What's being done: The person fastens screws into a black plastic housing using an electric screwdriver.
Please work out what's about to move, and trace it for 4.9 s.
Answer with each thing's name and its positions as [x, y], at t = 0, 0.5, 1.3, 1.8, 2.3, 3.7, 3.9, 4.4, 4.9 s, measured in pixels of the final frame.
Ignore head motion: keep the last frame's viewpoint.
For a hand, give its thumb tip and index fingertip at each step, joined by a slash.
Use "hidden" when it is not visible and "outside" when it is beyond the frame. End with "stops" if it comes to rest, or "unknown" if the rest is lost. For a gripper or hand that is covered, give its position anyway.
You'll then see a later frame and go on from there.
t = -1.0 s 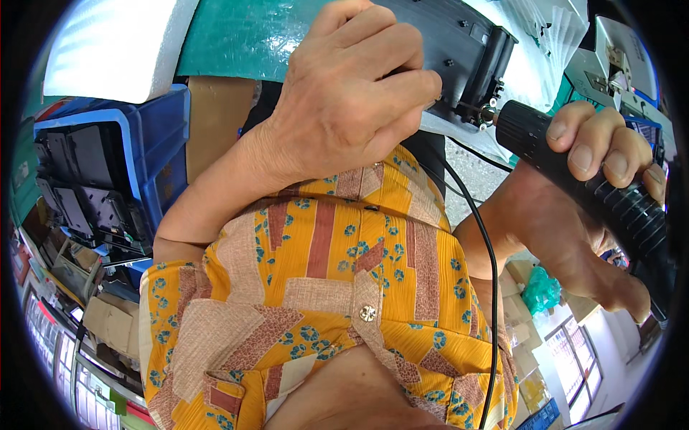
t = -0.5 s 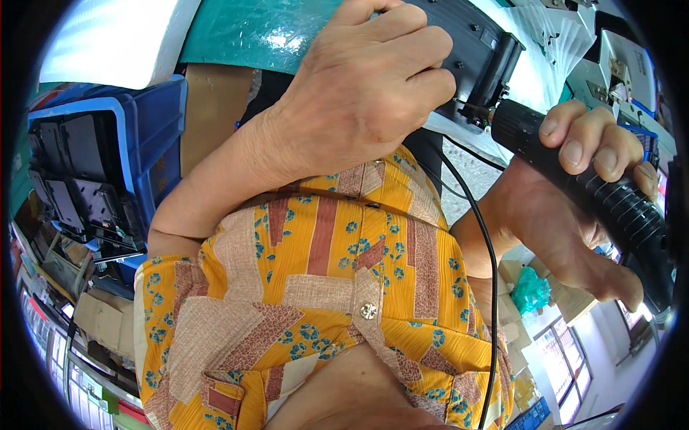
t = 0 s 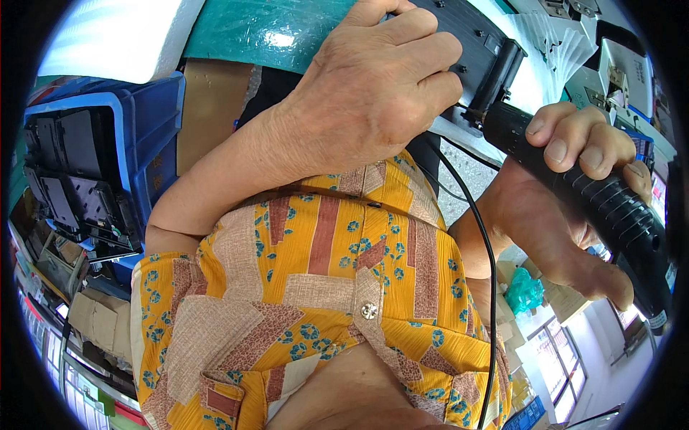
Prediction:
black electric screwdriver: [581, 189] [586, 185] [626, 256] [659, 202] hidden [593, 183] [590, 180] [596, 197] [573, 248]
left hand: [428, 109]/[423, 89] [431, 105]/[428, 86] [412, 98]/[427, 94] [396, 99]/[412, 92] [398, 98]/[418, 89] [420, 101]/[438, 53] [420, 102]/[436, 50] [431, 99]/[439, 53] [433, 129]/[452, 90]
right hand: [598, 345]/[643, 195] [582, 364]/[641, 165] [596, 331]/[643, 233] unknown

